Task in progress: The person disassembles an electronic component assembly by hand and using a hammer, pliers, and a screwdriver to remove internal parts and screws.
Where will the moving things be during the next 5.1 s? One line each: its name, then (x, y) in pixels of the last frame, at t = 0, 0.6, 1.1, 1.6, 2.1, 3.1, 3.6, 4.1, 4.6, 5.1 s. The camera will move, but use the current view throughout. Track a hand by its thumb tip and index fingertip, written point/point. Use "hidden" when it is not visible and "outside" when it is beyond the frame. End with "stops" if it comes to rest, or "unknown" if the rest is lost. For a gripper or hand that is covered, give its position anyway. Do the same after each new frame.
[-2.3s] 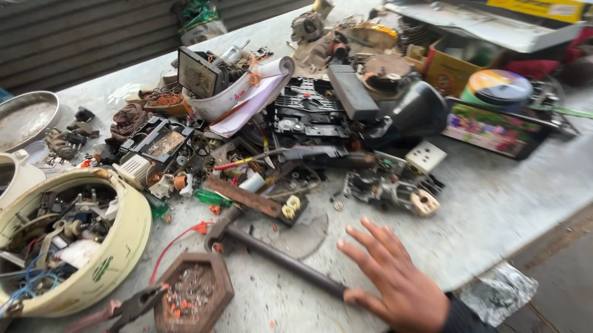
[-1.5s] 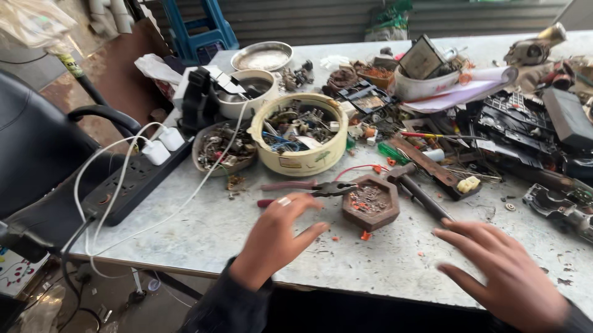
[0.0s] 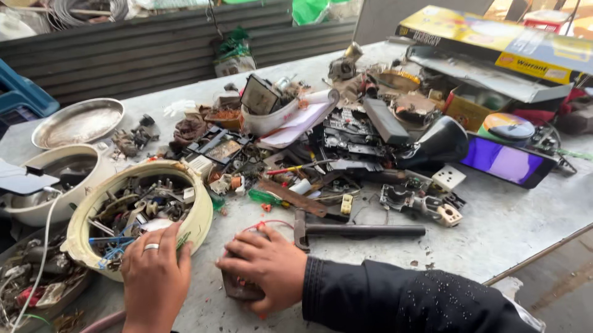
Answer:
brown hexagonal tray with screws: (243, 276) (292, 242) (294, 256) stops
black plastic disc drive frame: (350, 134) (350, 134) (350, 134) (350, 134) (371, 117) (499, 9) (304, 170) (284, 213) (285, 252) (279, 256)
gray plastic disc tray: hidden hidden hidden hidden hidden (385, 124) (395, 146) stops
left hand: (190, 246)/(176, 223) (257, 231)/(250, 205) (438, 311)/(429, 255) outside (94, 317)/(110, 310) (263, 208)/(264, 195) (259, 221)/(265, 196) (238, 226)/(235, 201) (219, 248)/(212, 226) (236, 249)/(229, 239)
right hand: (258, 307)/(223, 258) (288, 267)/(270, 218) (283, 187)/(276, 171) (408, 40)/(404, 40) (382, 132)/(378, 122) (520, 52)/(515, 39) (366, 143)/(346, 146) (339, 212)/(323, 200) (366, 220)/(355, 203) (329, 259)/(302, 208)

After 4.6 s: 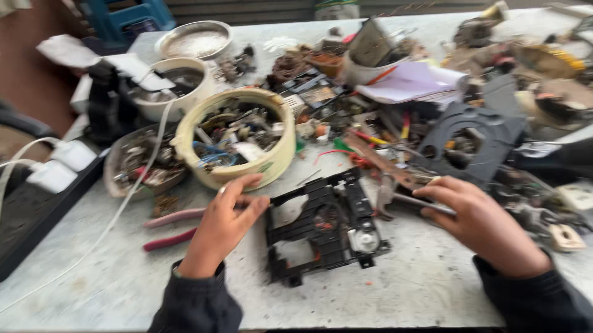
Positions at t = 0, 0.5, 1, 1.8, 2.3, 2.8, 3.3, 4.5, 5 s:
claw hammer with black handle: (422, 203) (422, 203) (422, 203) (473, 223) (499, 234) (495, 274) (479, 304) (452, 292) (430, 289)
black plastic disc drive frame: (322, 227) (312, 229) (299, 223) (303, 237) (283, 235) (329, 236) (333, 241) (319, 238) (314, 237)
left hand: (263, 205)/(259, 182) (275, 210)/(269, 200) (261, 195)/(263, 188) (276, 258)/(265, 221) (255, 250)/(232, 244) (275, 251)/(270, 222) (277, 237)/(286, 226) (269, 239)/(267, 226) (265, 238)/(263, 221)
right hand: (418, 216)/(411, 196) (366, 245)/(351, 187) (366, 264)/(353, 200) (464, 232)/(467, 206) (480, 238)/(486, 214) (502, 313)/(493, 294) outside/(509, 295) (479, 330)/(476, 277) (477, 326)/(465, 272)

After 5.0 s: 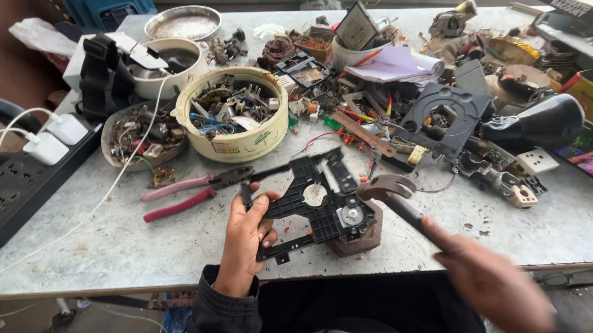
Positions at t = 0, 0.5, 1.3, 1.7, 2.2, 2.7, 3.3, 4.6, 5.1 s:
claw hammer with black handle: (412, 215) (425, 223) (386, 266) (394, 216) (427, 230) (424, 227) (430, 229) (390, 246) (392, 248)
brown hexagonal tray with screws: (355, 228) (355, 228) (354, 210) (367, 164) stops
black plastic disc drive frame: (306, 203) (298, 199) (283, 193) (286, 213) (300, 221) (269, 189) (309, 235) stops
left hand: (262, 200)/(259, 186) (256, 197)/(253, 182) (229, 194)/(234, 177) (238, 206)/(239, 191) (316, 265)/(306, 211) (209, 207)/(229, 182) (326, 283)/(330, 232) (325, 289)/(316, 235) (324, 287)/(314, 234)
right hand: (450, 267)/(440, 223) (446, 272)/(442, 227) (412, 300)/(395, 254) (407, 247)/(405, 205) (440, 260)/(441, 223) (440, 259)/(438, 223) (442, 265)/(445, 228) (439, 284)/(425, 248) (426, 283)/(409, 242)

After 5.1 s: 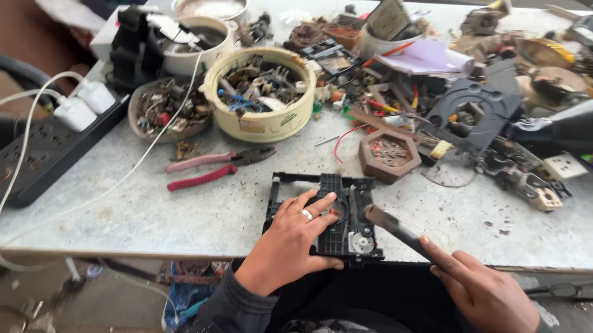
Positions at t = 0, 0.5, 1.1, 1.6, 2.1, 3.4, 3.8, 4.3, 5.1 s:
claw hammer with black handle: (408, 238) (480, 211) (490, 208) stops
brown hexagonal tray with screws: (389, 154) (389, 154) (380, 148) (377, 186) (368, 206) stops
black plastic disc drive frame: (323, 217) (323, 199) (313, 187) (314, 186) (328, 198) (328, 202) (331, 209) (328, 200) (330, 203)
left hand: (341, 269)/(333, 217) (338, 248)/(327, 197) (328, 236)/(305, 190) (328, 234)/(306, 191) (326, 248)/(314, 202) (329, 253)/(318, 205) (340, 258)/(328, 209) (333, 254)/(323, 205) (336, 253)/(328, 208)
right hand: (439, 274)/(424, 233) (495, 227)/(482, 202) (365, 171)/(372, 143) (359, 223)/(358, 206) (373, 217)/(375, 188) (371, 224)/(368, 192) (374, 227)/(372, 193) (370, 224)/(366, 196) (379, 219)/(382, 191)

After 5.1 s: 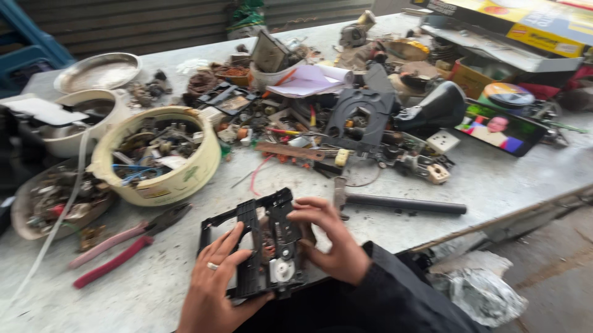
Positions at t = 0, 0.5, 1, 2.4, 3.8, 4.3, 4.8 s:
black plastic disc drive frame: (250, 248) (260, 254) (247, 250) (254, 242) (164, 222) (246, 236) (251, 232)
small round metal motor: (289, 263) (289, 263) (289, 263) (289, 263) (289, 263) (326, 250) (347, 240)
left hand: (270, 295)/(249, 253) (278, 300)/(268, 264) (270, 308)/(262, 257) (287, 289)/(252, 238) (165, 298)/(177, 233) (272, 278)/(238, 234) (272, 280)/(245, 241)
right hand: (302, 246)/(294, 220) (305, 239)/(308, 209) (325, 202)/(311, 190) (316, 249)/(293, 225) (312, 292)/(309, 267) (344, 246)/(337, 239) (357, 241)/(343, 235)

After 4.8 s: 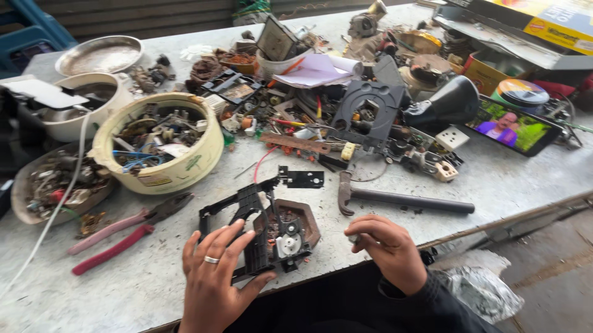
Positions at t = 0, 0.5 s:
small round metal motor: (355, 239) (368, 209)
left hand: (274, 276)/(248, 235) (250, 266)/(231, 240)
right hand: (361, 239)/(348, 232) (372, 215)/(361, 197)

